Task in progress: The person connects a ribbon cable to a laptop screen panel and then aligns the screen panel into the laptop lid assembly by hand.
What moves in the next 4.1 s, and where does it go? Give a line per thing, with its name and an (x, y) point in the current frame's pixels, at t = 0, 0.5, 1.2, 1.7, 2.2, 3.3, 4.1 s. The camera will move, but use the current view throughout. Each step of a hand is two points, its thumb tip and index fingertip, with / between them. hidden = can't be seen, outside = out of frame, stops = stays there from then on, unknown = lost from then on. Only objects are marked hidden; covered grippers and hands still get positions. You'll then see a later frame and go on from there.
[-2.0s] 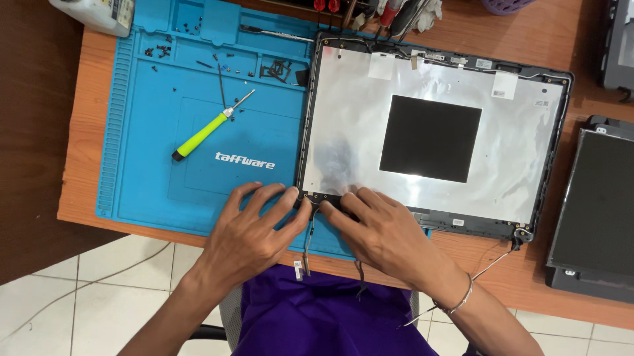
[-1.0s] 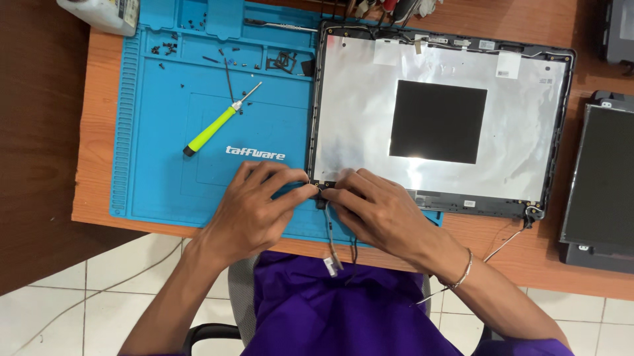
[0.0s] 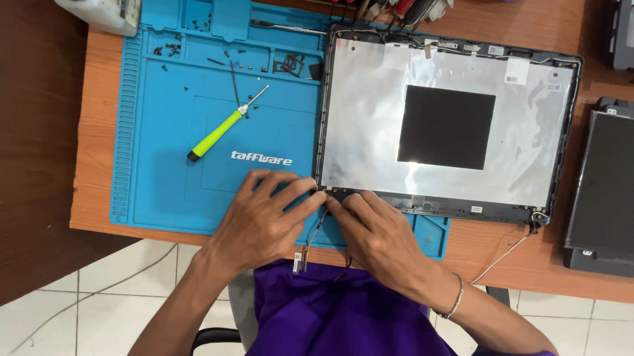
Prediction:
display ribbon cable: (328, 204) (333, 205) (333, 203) (340, 203) (347, 197) (356, 201) (350, 199)
left hand: (302, 217)/(319, 197) (305, 231)/(322, 196) (296, 221)/(315, 192) (320, 230)/(322, 197) (323, 238)/(326, 200) (341, 245)/(337, 203) (347, 248)/(343, 203)
right hand: (348, 229)/(332, 196) (344, 218)/(335, 199) (362, 224)/(343, 195) (351, 211)/(349, 197) (356, 202)/(355, 189) (375, 217)/(367, 200) (383, 233)/(356, 199)

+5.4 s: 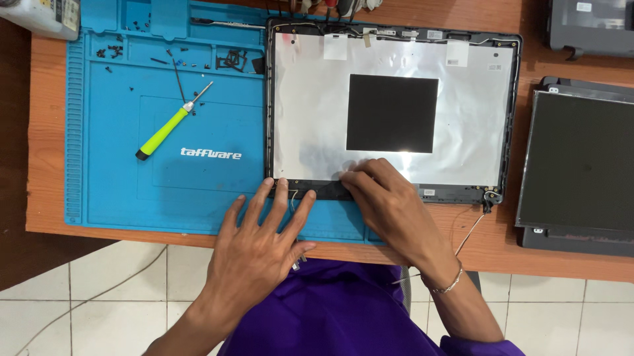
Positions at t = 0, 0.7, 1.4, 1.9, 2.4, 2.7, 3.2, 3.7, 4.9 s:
display ribbon cable: (325, 191) (328, 190) (323, 190) (333, 191) (336, 191) (337, 191) (343, 191) (344, 192) (324, 190)
left hand: (316, 246)/(311, 195) (319, 248)/(318, 194) (323, 245)/(315, 190) (324, 239)/(317, 192) (324, 239)/(323, 192) (322, 238)/(321, 191) (332, 239)/(333, 191) (334, 241)/(333, 192) (314, 237)/(310, 193)
right hand: (351, 189)/(345, 176) (358, 208)/(341, 189) (355, 217)/(333, 189) (379, 213)/(356, 180) (386, 205)/(372, 181) (396, 208)/(397, 193) (387, 210)/(391, 190) (369, 197)/(377, 192) (350, 213)/(340, 190)

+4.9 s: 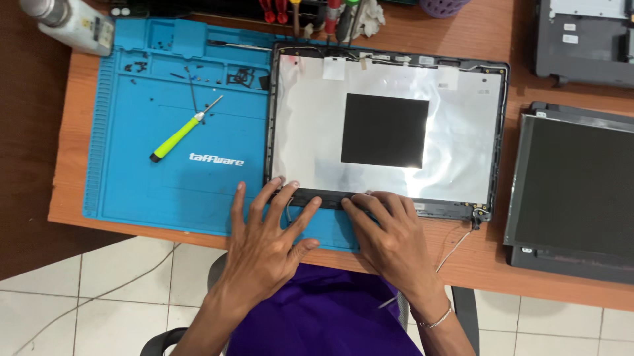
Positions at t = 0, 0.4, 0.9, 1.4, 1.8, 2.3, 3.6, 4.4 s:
display ribbon cable: (331, 200) (321, 198) (321, 197) (321, 197) (322, 196) (322, 197) (308, 193) (305, 193)
left hand: (320, 243)/(319, 202) (303, 238)/(302, 200) (280, 222)/(278, 191) (292, 231)/(281, 195) (287, 236)/(278, 196) (277, 220)/(277, 192) (287, 220)/(280, 216) (283, 211)/(277, 206)
right hand: (355, 224)/(346, 200) (359, 231)/(336, 199) (355, 223)/(335, 196) (355, 222)/(334, 197) (355, 220)/(337, 198) (358, 224)/(338, 197) (345, 227)/(315, 193) (326, 232)/(295, 193)

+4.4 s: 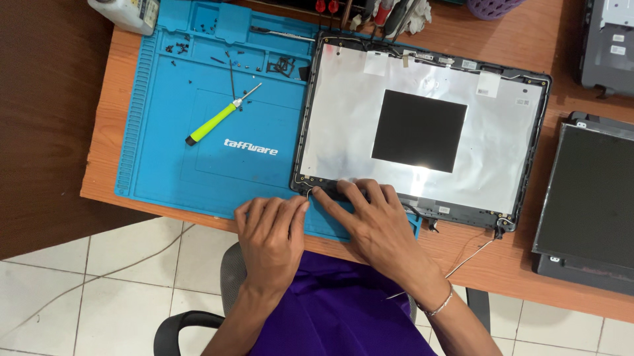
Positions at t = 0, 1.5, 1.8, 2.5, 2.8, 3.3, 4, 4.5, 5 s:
display ribbon cable: (329, 188) (331, 187) (333, 188) (345, 197) (353, 201) (370, 204) (387, 211) (391, 207) (391, 208)
left hand: (306, 205)/(301, 199) (300, 201)/(296, 185) (296, 199)/(298, 184) (306, 200)/(299, 186) (332, 220)/(339, 201) (351, 220)/(360, 200) (375, 225)/(384, 208) stops
right hand: (344, 229)/(318, 187) (346, 220)/(316, 186) (354, 218)/(318, 188) (385, 237)/(365, 203) (403, 233)/(396, 210) (419, 238)/(427, 220) (424, 241)/(433, 230) (430, 227)/(438, 214) (434, 210)/(441, 190)

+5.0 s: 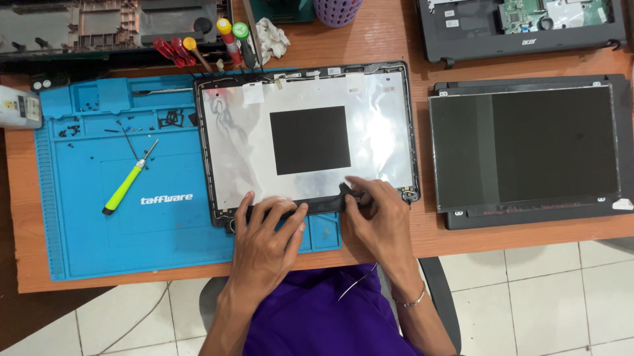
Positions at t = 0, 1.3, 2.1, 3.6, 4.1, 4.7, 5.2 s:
laptop screen panel: (523, 149) (523, 149) (523, 149) (523, 149) (493, 157) (478, 148) (440, 145)
display ribbon cable: (309, 207) (305, 207) (275, 214) stops
left hand: (301, 227)/(305, 208) (292, 227)/(298, 205) (205, 190)/(195, 170) (401, 194)/(401, 191) (427, 181)/(413, 143) (419, 167)/(406, 124) (345, 167)/(334, 126)
right hand: (349, 196)/(348, 177) (345, 203)/(336, 183) (405, 180)/(411, 143) (531, 191)/(536, 185) (607, 175)/(628, 161) (593, 162)/(591, 157) (564, 161)/(571, 142)

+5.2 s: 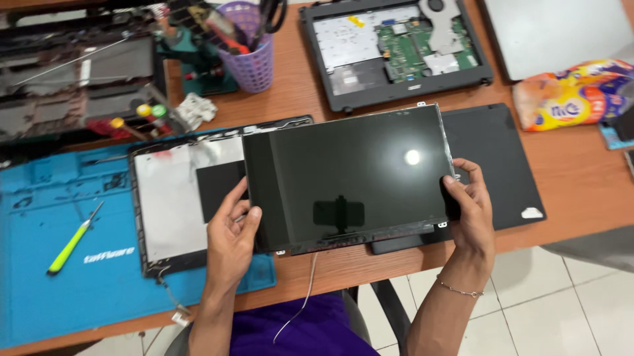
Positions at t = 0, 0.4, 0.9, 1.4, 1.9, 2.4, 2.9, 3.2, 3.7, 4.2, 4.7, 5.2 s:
laptop screen panel: (349, 180) (266, 198) (221, 195) (221, 164) (202, 172) (180, 177) (181, 178) (177, 178) stops
left hand: (261, 211)/(250, 178) (152, 231)/(164, 215) (119, 225)/(111, 205) (111, 194)/(122, 199) (108, 195)/(118, 197) (107, 217)/(85, 224) (269, 240)/(268, 228) (263, 238)/(266, 231) (226, 238)/(248, 218) (270, 239)/(271, 224) (264, 246)/(269, 234) (228, 285)/(225, 285)
right hand: (448, 178)/(453, 162) (373, 181)/(363, 164) (366, 138)/(329, 149) (352, 120)/(337, 137) (288, 145)/(297, 125) (266, 148)/(267, 139) (267, 150)/(264, 139) (262, 151)/(253, 140) (242, 157)/(244, 152) (243, 157)/(245, 151) (251, 154)/(250, 150) (245, 155)/(243, 152)

